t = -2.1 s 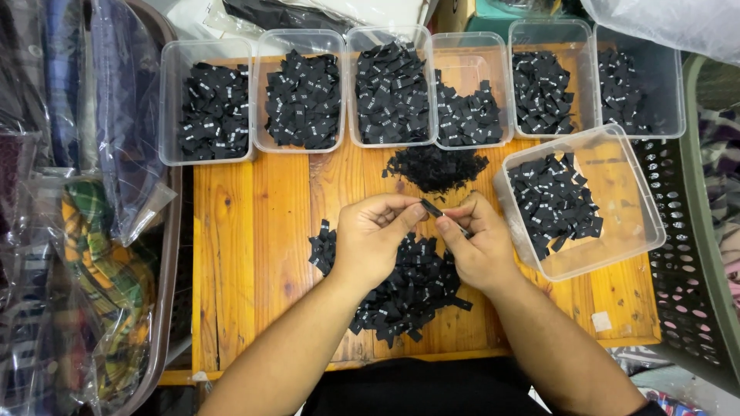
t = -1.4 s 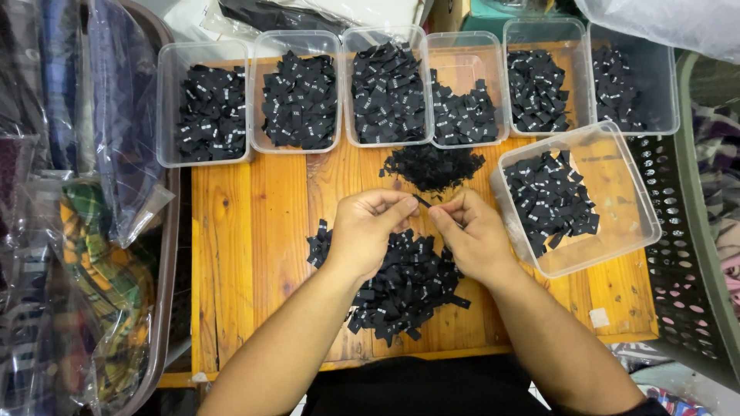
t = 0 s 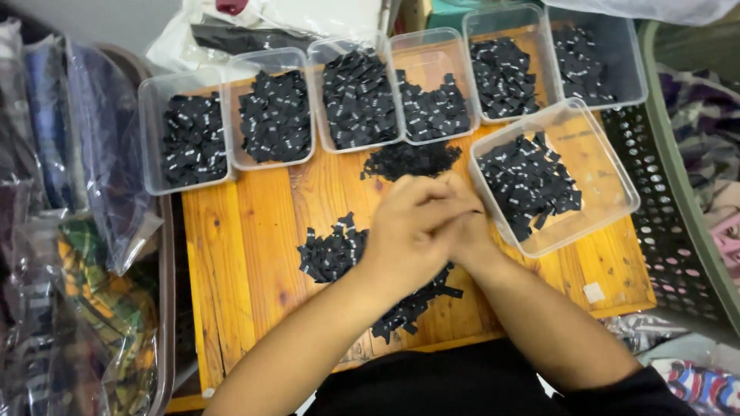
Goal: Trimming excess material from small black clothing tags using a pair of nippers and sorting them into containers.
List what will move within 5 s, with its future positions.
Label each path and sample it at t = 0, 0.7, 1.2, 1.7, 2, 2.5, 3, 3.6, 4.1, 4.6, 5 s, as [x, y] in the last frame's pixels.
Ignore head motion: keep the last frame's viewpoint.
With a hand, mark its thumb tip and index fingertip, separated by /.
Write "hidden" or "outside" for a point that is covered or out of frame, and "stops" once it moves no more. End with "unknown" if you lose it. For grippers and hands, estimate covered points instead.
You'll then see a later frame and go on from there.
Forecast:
small metal nippers: [428, 193] [427, 190] [421, 183] [419, 191] [416, 193] [418, 190] [406, 193] [429, 195] stops
small black clothing tag: hidden [346, 220] [347, 219] [348, 216] [356, 222] [393, 193] hidden hidden hidden hidden hidden
left hand: [464, 210]/[476, 203] [338, 189]/[354, 185] [338, 231]/[333, 222] [336, 228]/[347, 216] [349, 232]/[363, 214] [390, 200]/[393, 186] [428, 201]/[419, 183] [347, 215]/[353, 210] [355, 207]/[364, 204] [354, 219]/[371, 212] [360, 220]/[365, 219]
right hand: [419, 209]/[431, 189] [427, 186]/[429, 182] [426, 186]/[426, 184] [421, 193]/[419, 189] [419, 196]/[418, 191] [424, 193]/[417, 182] [427, 201]/[425, 182] [419, 190]/[419, 182] [423, 187]/[420, 180] [430, 186]/[427, 179] [425, 189]/[421, 181]

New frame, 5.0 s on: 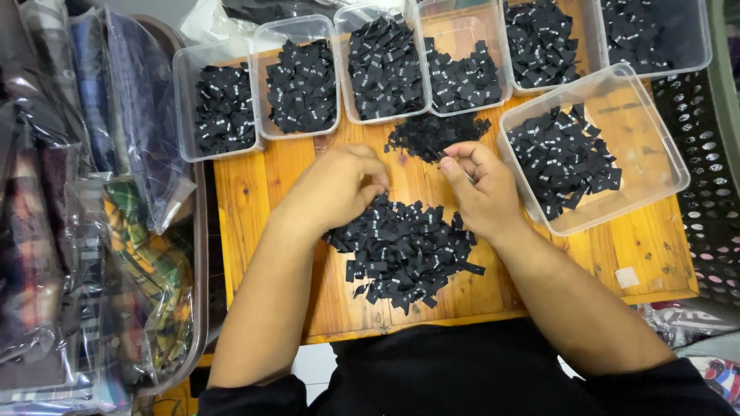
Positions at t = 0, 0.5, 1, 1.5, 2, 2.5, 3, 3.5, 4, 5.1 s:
small metal nippers: [453, 162] [460, 163] [463, 149] [465, 153] [455, 149] [444, 157] [445, 162] stops
small black clothing tag: [380, 196] [428, 131] [453, 158] [452, 159] [429, 145] [423, 144] [429, 151] stops
left hand: [380, 191]/[385, 190] [424, 140]/[431, 130] [441, 162]/[451, 148] [439, 162]/[452, 150] [428, 153]/[428, 139] [419, 145]/[421, 137] [425, 153]/[425, 148] [425, 152]/[427, 149] stops
right hand: [448, 161]/[446, 153] [443, 162]/[444, 162] [448, 159]/[457, 171] [449, 165]/[463, 177] [459, 155]/[443, 160] [454, 167]/[438, 165] [450, 170]/[438, 171] [456, 170]/[451, 163] [456, 170]/[454, 166] [453, 169]/[456, 169]

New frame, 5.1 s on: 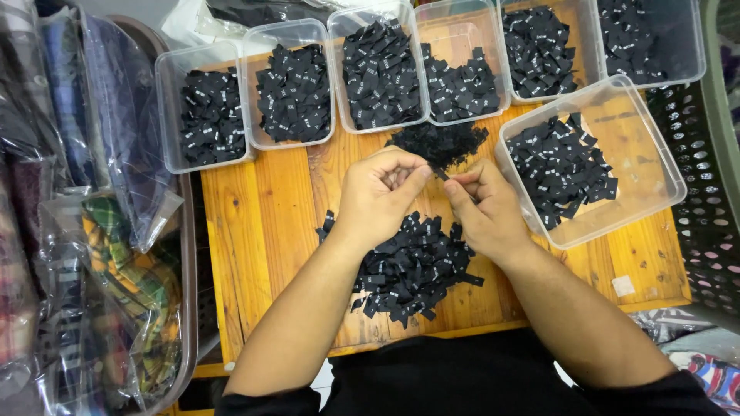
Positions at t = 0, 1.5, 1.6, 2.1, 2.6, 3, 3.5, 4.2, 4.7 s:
small metal nippers: [446, 178] [467, 174] [470, 171] [465, 173] [463, 178] [461, 183] [422, 195] [410, 204] [417, 188]
small black clothing tag: [434, 169] [440, 172] [422, 157] [443, 172] hidden hidden hidden hidden hidden
left hand: [426, 170]/[431, 168] [431, 175]/[429, 153] [419, 163]/[419, 145] [440, 179]/[440, 171] [451, 178]/[445, 158] [446, 162]/[463, 155] [362, 204]/[366, 195] [362, 238]/[376, 232] [360, 211]/[368, 204]
right hand: [453, 181]/[456, 181] [452, 178]/[452, 171] [454, 173]/[454, 169] [450, 174]/[450, 171] [441, 191]/[441, 168] [443, 181]/[447, 159] [414, 202]/[420, 187] [405, 210]/[408, 197] [411, 197]/[416, 181]

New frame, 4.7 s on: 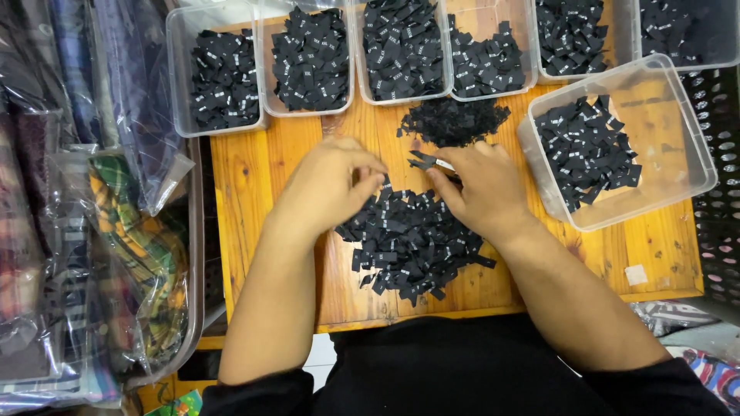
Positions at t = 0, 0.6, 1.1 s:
small black clothing tag: [385, 180] [391, 172] [398, 167]

